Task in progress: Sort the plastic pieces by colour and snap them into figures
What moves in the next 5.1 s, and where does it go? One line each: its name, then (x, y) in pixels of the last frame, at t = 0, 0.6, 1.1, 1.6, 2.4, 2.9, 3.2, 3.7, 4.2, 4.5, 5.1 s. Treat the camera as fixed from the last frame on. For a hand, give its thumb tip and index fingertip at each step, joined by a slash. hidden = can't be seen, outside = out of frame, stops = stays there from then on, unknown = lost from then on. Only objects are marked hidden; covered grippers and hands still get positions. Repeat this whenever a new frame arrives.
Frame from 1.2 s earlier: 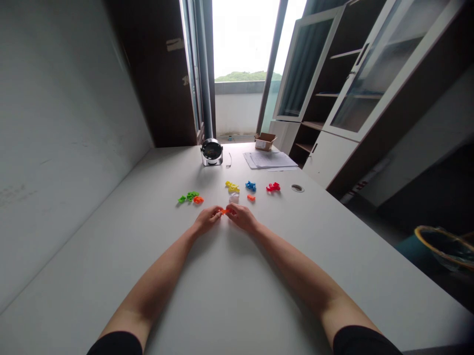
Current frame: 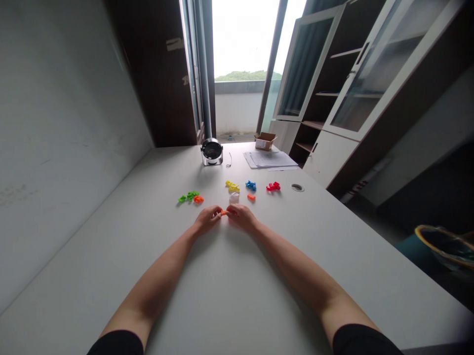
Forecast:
orange plastic piece: (224, 213) (224, 212) (224, 212) (225, 210) (228, 205) (260, 193) (257, 197) stops
orange plastic piece: (200, 200) (200, 200) (200, 200) (200, 200) (200, 200) (200, 200) (200, 200) (200, 200) (201, 201) (203, 202) (207, 206)
left hand: (221, 215)/(222, 215) (222, 217)/(224, 213) (222, 215)/(222, 217) (221, 213)/(221, 217) (220, 211)/(223, 213) (221, 215)/(224, 216) (221, 215)/(224, 215) (220, 215)/(224, 216) (203, 204)/(205, 200) (206, 207)/(207, 202) (209, 207)/(211, 204)
right hand: (226, 213)/(230, 215) (226, 212)/(232, 217) (226, 215)/(228, 214) (228, 215)/(226, 210) (232, 209)/(231, 207) (260, 195)/(263, 195) (257, 197)/(260, 198) (256, 200)/(259, 200) (256, 198)/(254, 197) (245, 202)/(242, 201) (232, 213)/(226, 212)

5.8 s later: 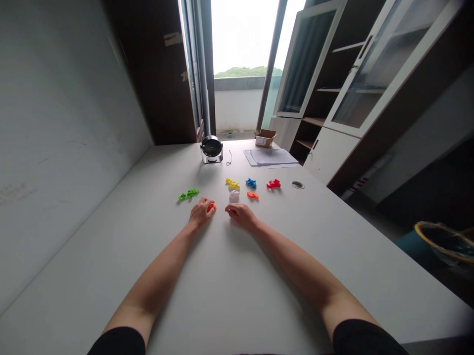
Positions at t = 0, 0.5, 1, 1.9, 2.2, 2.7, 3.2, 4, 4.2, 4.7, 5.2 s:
orange plastic piece: (212, 207) (213, 207) (213, 207) (213, 207) (213, 207) (213, 207) (213, 207) (226, 209) (226, 209) (225, 210) (222, 209)
left hand: (214, 208)/(215, 203) (207, 206)/(211, 201) (206, 205)/(207, 202) (207, 206)/(207, 205) (207, 206)/(208, 204) (208, 205)/(208, 205) (206, 204)/(207, 201) (223, 206)/(223, 207) stops

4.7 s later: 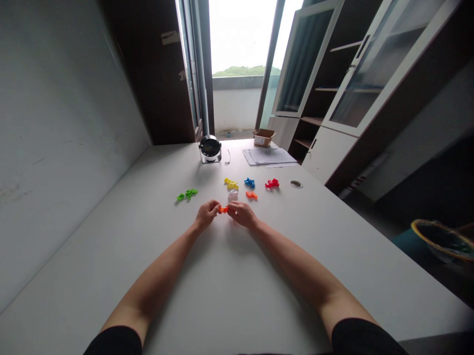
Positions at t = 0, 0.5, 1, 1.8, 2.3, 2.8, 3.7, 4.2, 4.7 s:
right hand: (229, 210)/(229, 213) (228, 211)/(226, 208) (227, 212)/(223, 208) (226, 213)/(222, 209) (226, 213)/(222, 208) (227, 211)/(225, 207) (227, 210)/(226, 207) (227, 210)/(228, 208) (227, 210)/(226, 202)

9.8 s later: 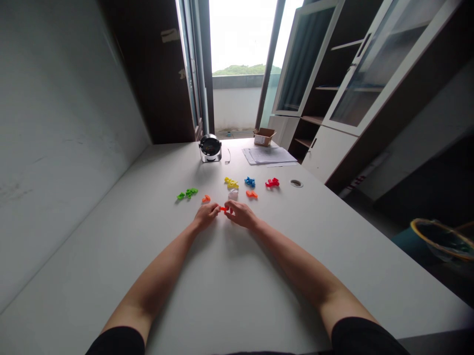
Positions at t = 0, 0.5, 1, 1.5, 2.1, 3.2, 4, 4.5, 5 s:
orange plastic piece: (223, 209) (224, 210) (223, 210) (223, 211) (223, 210) (224, 208) (259, 189) (258, 194) (258, 194)
right hand: (227, 213)/(226, 209) (227, 214)/(227, 210) (227, 214)/(228, 212) (229, 212)/(228, 211) (227, 214)/(225, 209) (227, 211)/(225, 207) (260, 191)/(261, 191) stops

